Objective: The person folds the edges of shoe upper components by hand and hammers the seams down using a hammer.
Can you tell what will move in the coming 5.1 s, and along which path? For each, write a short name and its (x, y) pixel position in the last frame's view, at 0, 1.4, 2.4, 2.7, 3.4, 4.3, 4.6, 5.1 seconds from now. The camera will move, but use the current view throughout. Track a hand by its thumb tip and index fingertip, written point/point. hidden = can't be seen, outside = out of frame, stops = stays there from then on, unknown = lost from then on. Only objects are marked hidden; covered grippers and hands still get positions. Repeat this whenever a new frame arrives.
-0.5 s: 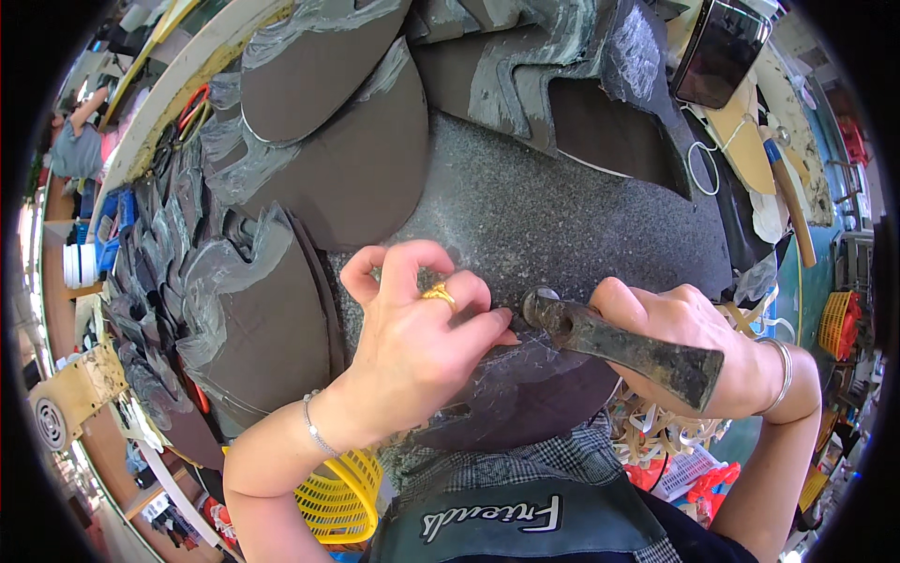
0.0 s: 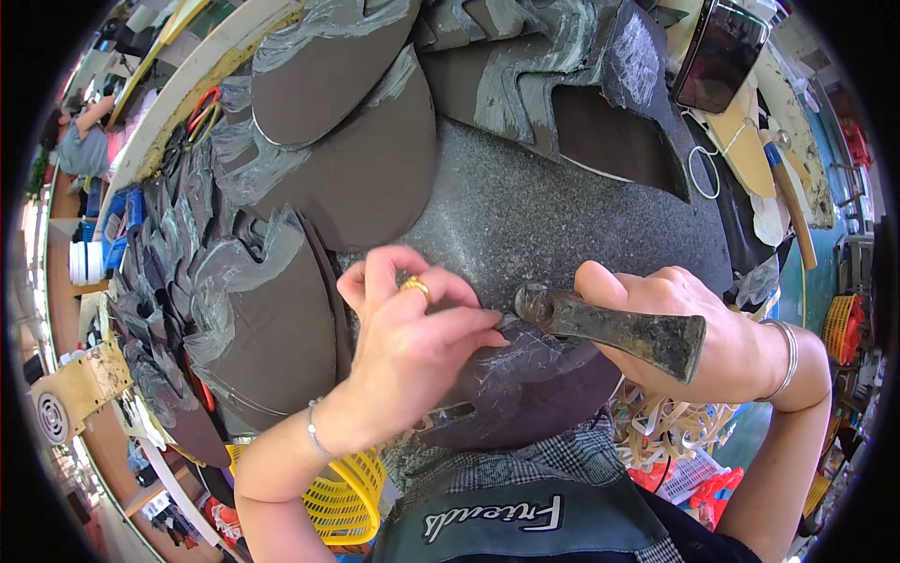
metal cobbler's hammer: (607, 325) (567, 339) (605, 312) (575, 335) (558, 339) (576, 323) (553, 358) (645, 334)
dark brown shoe upper with folded edge: (527, 387) (521, 399) (529, 388) (523, 392) (521, 401) (537, 395) (527, 409) (557, 389)
left hand: (483, 342)/(489, 317) (472, 362)/(477, 343) (479, 346)/(490, 321) (472, 348)/(477, 329) (466, 360)/(469, 352) (493, 352)/(491, 339) (477, 367)/(481, 367) (510, 355)/(508, 342)
right hand: (606, 347)/(589, 296) (587, 361)/(552, 300) (600, 326)/(600, 306) (585, 343)/(560, 291) (566, 349)/(545, 305) (575, 343)/(565, 295) (563, 342)/(550, 309) (642, 338)/(645, 315)

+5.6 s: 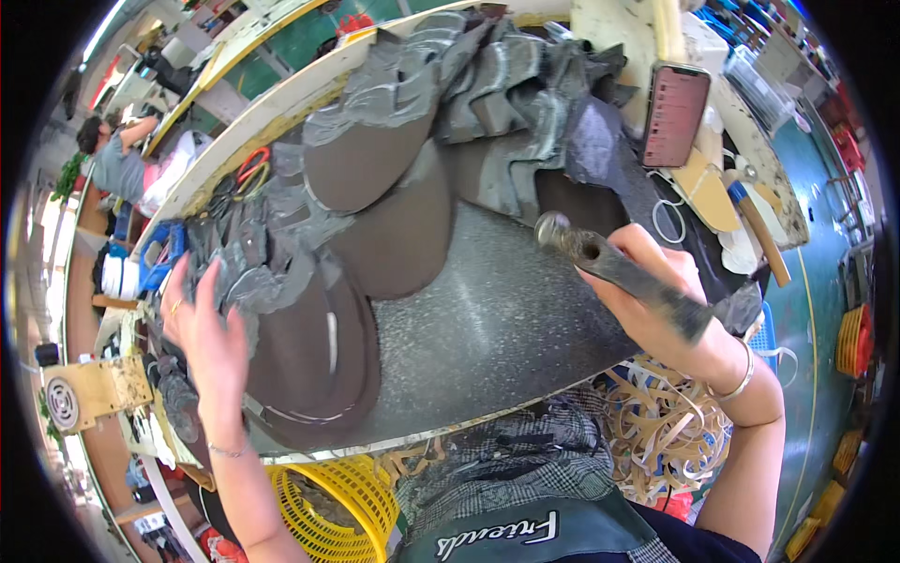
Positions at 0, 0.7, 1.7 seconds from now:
metal cobbler's hammer: (622, 273) (450, 102) (555, 50)
bunch of brown glue-edged shoe uppers: (366, 141) (324, 102) (374, 177)
left hand: (245, 301)/(229, 266) (200, 184)/(189, 155) (241, 94)/(216, 60)
right hand: (608, 277)/(615, 262) (463, 127)/(464, 114) (469, 121)/(501, 89)

